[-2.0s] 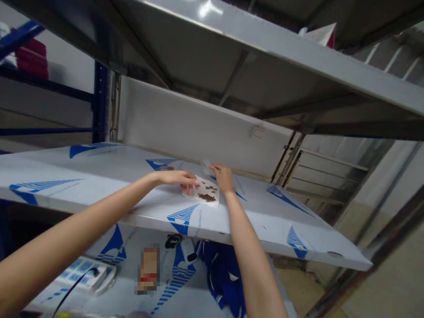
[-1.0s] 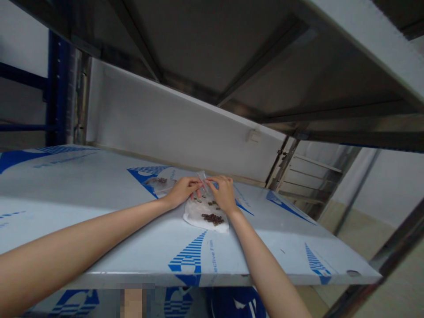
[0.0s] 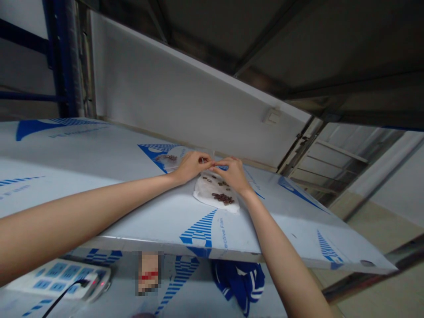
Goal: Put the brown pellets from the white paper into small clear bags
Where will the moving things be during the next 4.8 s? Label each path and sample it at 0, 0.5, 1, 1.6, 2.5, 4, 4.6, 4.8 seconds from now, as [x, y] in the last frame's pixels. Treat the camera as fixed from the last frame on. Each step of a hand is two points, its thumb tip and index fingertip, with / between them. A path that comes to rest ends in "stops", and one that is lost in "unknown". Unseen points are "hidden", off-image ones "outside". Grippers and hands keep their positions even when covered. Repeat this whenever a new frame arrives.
left hand: [214, 162]/[211, 168] [215, 166]/[209, 171] [214, 166]/[216, 159] [219, 172]/[219, 150] [215, 166]/[213, 151] [217, 172]/[217, 156] [213, 164]/[213, 149] [214, 168]/[214, 152]

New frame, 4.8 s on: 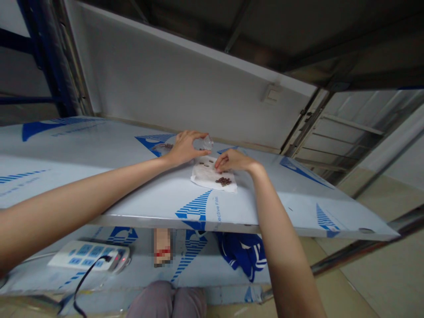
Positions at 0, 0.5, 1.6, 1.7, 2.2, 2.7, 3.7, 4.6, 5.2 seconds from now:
small clear plastic bag: [207, 144] [210, 147] [209, 148] [212, 148] [210, 148] [211, 143] [203, 153] stops
pinch of brown pellets: [217, 170] [218, 141] hidden hidden hidden hidden hidden hidden hidden
left hand: [209, 151]/[208, 136] [214, 156]/[214, 141] [211, 154]/[212, 141] [213, 157]/[214, 142] [214, 154]/[211, 138] [204, 134]/[205, 134] [201, 136]/[200, 137] [202, 136]/[203, 137] [205, 137]/[205, 138]
right hand: [219, 168]/[215, 167] [220, 143]/[215, 142] [218, 156]/[217, 156] [219, 147]/[217, 147] [211, 145]/[211, 146] [217, 140]/[216, 141] [222, 178]/[220, 177] [223, 158]/[224, 159] [216, 137]/[214, 140]

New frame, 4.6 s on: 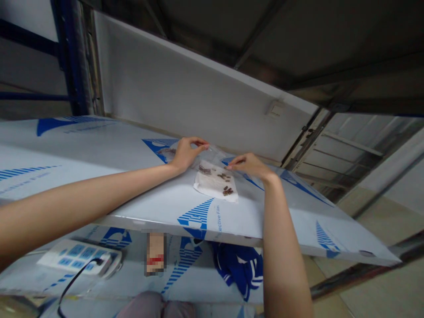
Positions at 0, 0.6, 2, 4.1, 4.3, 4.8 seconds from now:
small clear plastic bag: [209, 161] [212, 160] [205, 161] [180, 162] stops
small clear plastic bag: hidden hidden hidden [240, 154] [214, 149] [215, 153]
left hand: [208, 146]/[208, 146] [211, 147]/[211, 147] [217, 145]/[215, 152] [194, 146]/[190, 150] [194, 144]/[195, 146] unknown
right hand: [227, 168]/[227, 169] [221, 148]/[219, 150] [221, 148]/[228, 141] [237, 154]/[234, 156] [214, 150]/[210, 150] [216, 157]/[213, 158]

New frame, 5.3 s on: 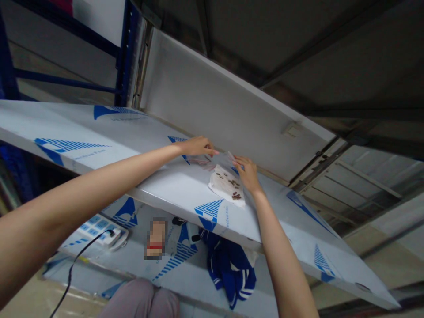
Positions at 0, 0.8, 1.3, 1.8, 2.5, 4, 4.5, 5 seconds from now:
small clear plastic bag: [229, 160] [225, 169] [231, 170] [232, 165] [229, 168] [229, 168] [227, 167] [229, 170]
left hand: [218, 156]/[211, 160] [230, 162]/[223, 165] [227, 165]/[224, 166] [234, 172]/[233, 150] [234, 178]/[230, 165] [234, 174]/[231, 166] [233, 174]/[230, 166] [234, 178]/[232, 168]
right hand: [232, 162]/[227, 160] [223, 167]/[222, 169] unknown

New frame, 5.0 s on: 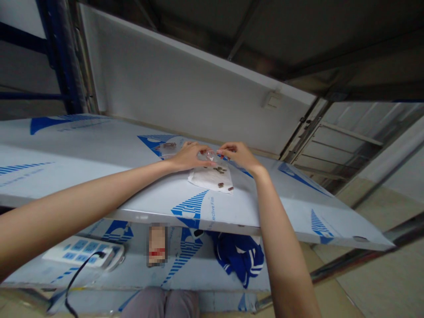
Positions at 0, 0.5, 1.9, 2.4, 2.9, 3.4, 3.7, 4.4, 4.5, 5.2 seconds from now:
small clear plastic bag: [209, 156] [204, 148] [205, 154] [204, 151] [202, 151] [204, 153] [204, 150] [205, 151] [205, 150] [206, 156]
left hand: [215, 163]/[212, 154] [211, 153]/[208, 147] [213, 163]/[209, 154] [214, 160]/[209, 150] [213, 158]/[208, 150] [212, 162]/[208, 153] [213, 158]/[206, 149] [207, 135]/[208, 140] [207, 135]/[207, 140] [209, 141]/[209, 145]
right hand: [219, 152]/[218, 156] [221, 184]/[218, 182] [234, 168]/[233, 168] [209, 146]/[207, 148] [222, 186]/[221, 185] [223, 157]/[223, 158] [208, 147]/[207, 151] [213, 145]/[214, 145] [214, 143]/[216, 142] [214, 145]/[222, 139]

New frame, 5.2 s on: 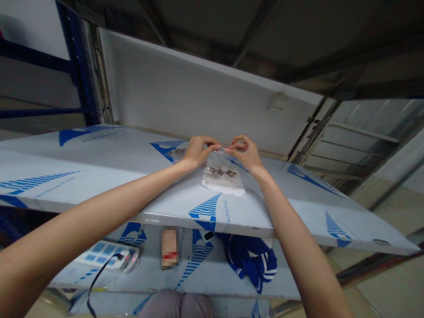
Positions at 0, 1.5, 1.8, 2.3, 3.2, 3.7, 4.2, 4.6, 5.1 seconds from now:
small clear plastic bag: [219, 161] [198, 159] [180, 153] stops
small clear plastic bag: hidden [248, 159] [224, 156] [218, 156] [216, 162] [214, 153] [214, 158] [216, 157] [216, 153]
left hand: [220, 146]/[220, 150] [206, 147]/[200, 154] [222, 154]/[221, 158] [220, 152]/[220, 158] [220, 153]/[215, 159] [215, 142]/[212, 148] [214, 151]/[217, 154] [219, 149]/[216, 156] [220, 152]/[216, 158]
right hand: [225, 150]/[232, 144] [248, 161]/[247, 161] [228, 153]/[227, 152] [220, 156]/[217, 152] [215, 163]/[212, 163] [214, 161]/[212, 154] [220, 157]/[214, 156] [216, 153]/[212, 162] [219, 155]/[215, 162]

